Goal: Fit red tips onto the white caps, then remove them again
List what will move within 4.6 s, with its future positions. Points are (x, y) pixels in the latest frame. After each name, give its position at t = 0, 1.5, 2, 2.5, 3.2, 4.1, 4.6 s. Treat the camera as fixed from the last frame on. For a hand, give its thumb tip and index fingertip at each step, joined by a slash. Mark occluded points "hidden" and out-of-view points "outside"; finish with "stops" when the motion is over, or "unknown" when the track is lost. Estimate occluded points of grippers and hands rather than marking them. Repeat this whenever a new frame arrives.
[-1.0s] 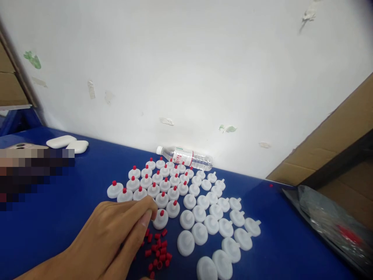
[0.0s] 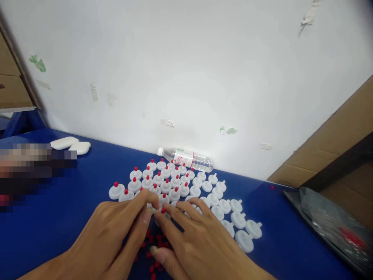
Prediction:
white nozzle cap: (175, 209) (175, 209) (175, 209) (175, 209) (179, 211) (169, 231) (168, 241)
left hand: (151, 217)/(164, 207) (168, 256)/(168, 260) unknown
right hand: (148, 253)/(155, 218) (183, 207)/(170, 209) (176, 231)/(164, 241) (178, 220)/(178, 216) (189, 207)/(165, 197) (164, 251)/(156, 254) (169, 256)/(165, 257)

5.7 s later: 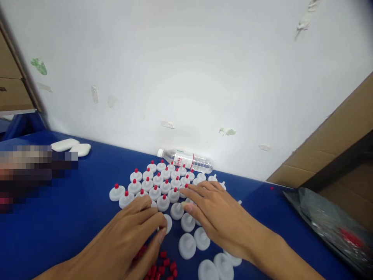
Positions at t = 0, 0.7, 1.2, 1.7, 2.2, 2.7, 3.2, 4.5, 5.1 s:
white nozzle cap: (184, 192) (186, 196) (188, 200) (182, 190) (182, 191) (185, 193) stops
white nozzle cap: hidden hidden hidden hidden (150, 208) (150, 207) (172, 225) hidden (169, 219)
left hand: (159, 234)/(163, 245) (164, 236)/(163, 252) (148, 224)/(158, 213) (160, 232)/(168, 233) (150, 203)/(150, 201) (151, 206)/(150, 209) (162, 228)/(162, 233) (161, 242)/(163, 245) (156, 218)/(160, 221)
right hand: (184, 204)/(180, 196) (170, 241)/(178, 261) (196, 202)/(189, 217) (203, 197)/(182, 191) (202, 198)/(182, 189) (200, 198)/(182, 194) (165, 233)/(163, 219) (188, 201)/(182, 196) (173, 232)/(168, 198)

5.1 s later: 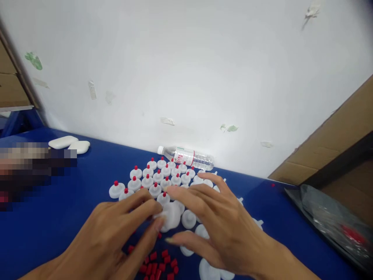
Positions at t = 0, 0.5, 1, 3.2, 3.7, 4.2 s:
white nozzle cap: (169, 216) (151, 207) (149, 207) hidden hidden hidden
left hand: (156, 216)/(160, 219) (150, 205)/(148, 212) (152, 203)/(164, 196) unknown
right hand: (173, 230)/(168, 195) (191, 196)/(184, 199) (201, 184)/(192, 189) unknown

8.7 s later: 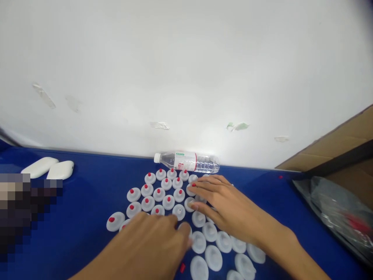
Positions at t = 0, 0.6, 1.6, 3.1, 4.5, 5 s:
white nozzle cap: (179, 195) (179, 195) (179, 195) (200, 217) (181, 199) (187, 190)
left hand: (169, 239)/(177, 247) (175, 226)/(188, 227) (182, 253)/(188, 248) (174, 180)/(154, 206) (169, 198)/(168, 198) (172, 185)/(175, 181)
right hand: (191, 205)/(187, 193) (195, 229)/(222, 239) (196, 197)/(188, 193) (220, 225)/(205, 240) (187, 205)/(179, 200) (187, 197)/(186, 191)

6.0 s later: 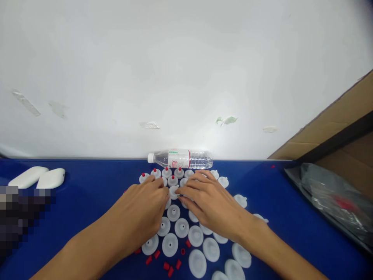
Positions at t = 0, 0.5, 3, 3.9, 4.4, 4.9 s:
white nozzle cap: (177, 202) (184, 201) hidden (150, 213) (148, 217) (140, 223)
left hand: (164, 194)/(164, 205) (172, 193)/(173, 197) (145, 204)/(151, 213) (161, 224)/(157, 225) unknown
right hand: (182, 196)/(176, 197) (171, 218)/(169, 186) (163, 203)/(155, 197) (193, 195)/(196, 195) (152, 217)/(149, 219) (148, 224)/(145, 202)

